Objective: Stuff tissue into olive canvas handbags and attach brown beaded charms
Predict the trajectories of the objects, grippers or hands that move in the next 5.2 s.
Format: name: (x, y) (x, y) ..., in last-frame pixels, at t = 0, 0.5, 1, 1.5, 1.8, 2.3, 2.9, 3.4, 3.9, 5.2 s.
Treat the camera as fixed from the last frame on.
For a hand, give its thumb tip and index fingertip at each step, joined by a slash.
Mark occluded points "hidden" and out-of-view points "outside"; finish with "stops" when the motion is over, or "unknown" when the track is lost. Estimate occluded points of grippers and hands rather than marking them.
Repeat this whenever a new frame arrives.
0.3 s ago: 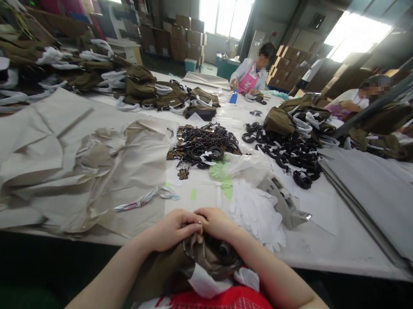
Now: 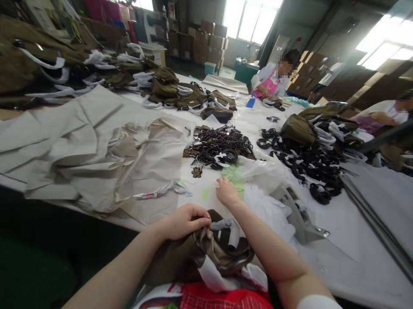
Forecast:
olive canvas handbag with white-wrapped handles: (200, 253) (195, 252) (197, 253) (196, 254) (195, 254) (192, 253) (192, 255) (192, 256) (198, 250) (203, 241)
left hand: (213, 223)/(209, 234) (206, 219)/(205, 227) (206, 220)/(206, 227) (204, 224)/(206, 232) (205, 222)/(207, 229) (200, 217)/(204, 227) (200, 217)/(204, 227) (200, 223)/(202, 228) (192, 208)/(192, 215) (202, 202)/(204, 204)
right hand: (219, 189)/(217, 186) (231, 191)/(227, 192) (236, 200)/(231, 200) (247, 188)/(245, 188) (218, 207)/(212, 200) (214, 228)/(221, 241) (213, 232)/(217, 243) (206, 230)/(211, 240) (201, 224)/(193, 223) (212, 211)/(209, 222)

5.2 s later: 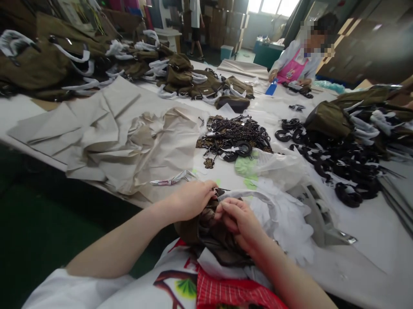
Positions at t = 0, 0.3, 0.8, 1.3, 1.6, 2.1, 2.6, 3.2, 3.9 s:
olive canvas handbag with white-wrapped handles: (213, 230) (213, 235) (215, 230) (214, 234) (213, 232) (215, 237) (215, 238) (215, 233) (215, 232)
left hand: (213, 192)/(215, 194) (208, 196)/(213, 187) (211, 191)/(213, 187) (212, 201)/(215, 199) (214, 206)/(215, 212) (214, 209)/(211, 216) (216, 213)/(215, 218) (214, 205)/(212, 212) (212, 205)/(211, 215)
right hand: (223, 203)/(219, 212) (219, 205)/(217, 214) (227, 202)/(230, 201) (220, 210)/(224, 205) (220, 214)/(225, 206) (219, 216)/(223, 206) (219, 216)/(216, 204) (220, 213)/(224, 196) (218, 211)/(219, 203)

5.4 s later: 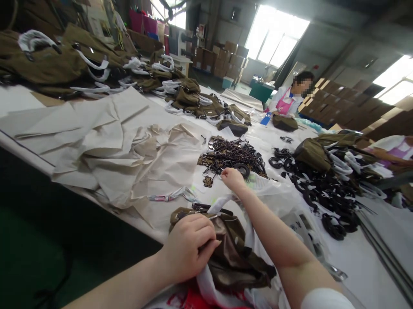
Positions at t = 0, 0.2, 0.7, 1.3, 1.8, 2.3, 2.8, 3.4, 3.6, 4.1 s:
olive canvas handbag with white-wrapped handles: (223, 249) (215, 241) (219, 245) (217, 250) (213, 252) (213, 257) stops
brown beaded charm with metal ring: (208, 180) (208, 180) (209, 183) (216, 184) (218, 212) (221, 204) (219, 198) (205, 206) stops
left hand: (216, 242)/(214, 248) (217, 240)/(212, 244) (218, 235)/(212, 238) (216, 227)/(213, 232) (204, 198)/(210, 195) (209, 201)/(209, 203) (209, 198)/(209, 208) (210, 203)/(214, 203) (209, 201)/(212, 206) (210, 198)/(213, 206)
right hand: (222, 176)/(221, 175) (215, 174)/(214, 168) (211, 184)/(215, 184) (212, 183)/(209, 183) (215, 222)/(206, 216) (217, 211)/(214, 205) (217, 200)/(217, 197) (224, 195)/(222, 184) (217, 204)/(210, 199) (214, 206)/(210, 198)

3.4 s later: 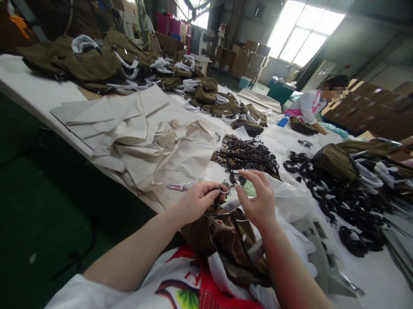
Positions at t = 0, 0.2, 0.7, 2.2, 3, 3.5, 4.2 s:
olive canvas handbag with white-wrapped handles: (225, 240) (225, 240) (224, 242) (242, 234) (239, 219) (256, 216) (262, 215)
brown beaded charm with metal ring: (220, 194) (219, 194) (220, 195) (376, 248) (408, 290) (317, 291) (324, 288)
left hand: (225, 192)/(228, 193) (224, 190)/(226, 196) (225, 188)/(226, 196) (266, 303)/(266, 297) (265, 279)/(272, 267) (272, 228)/(269, 223) (288, 238)/(281, 229)
right hand: (237, 187)/(237, 177) (230, 195)/(225, 189) (228, 196)/(224, 188) (375, 217)/(363, 229) (393, 258)/(383, 264) (297, 258)/(289, 265) (324, 253)/(308, 259)

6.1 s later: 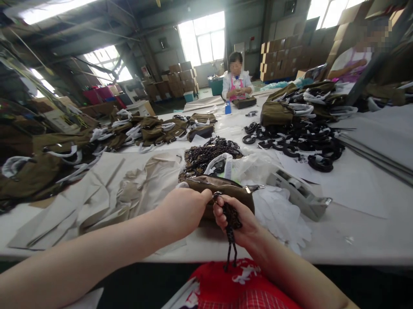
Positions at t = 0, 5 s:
left hand: (201, 205)/(203, 206) outside

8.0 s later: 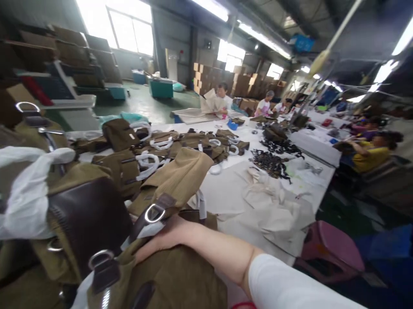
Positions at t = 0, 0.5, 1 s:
stack of olive canvas handbags: (110, 227) (259, 179) (278, 211)
right hand: (127, 275)/(117, 246) (295, 197)/(274, 180) (298, 185)/(297, 185)

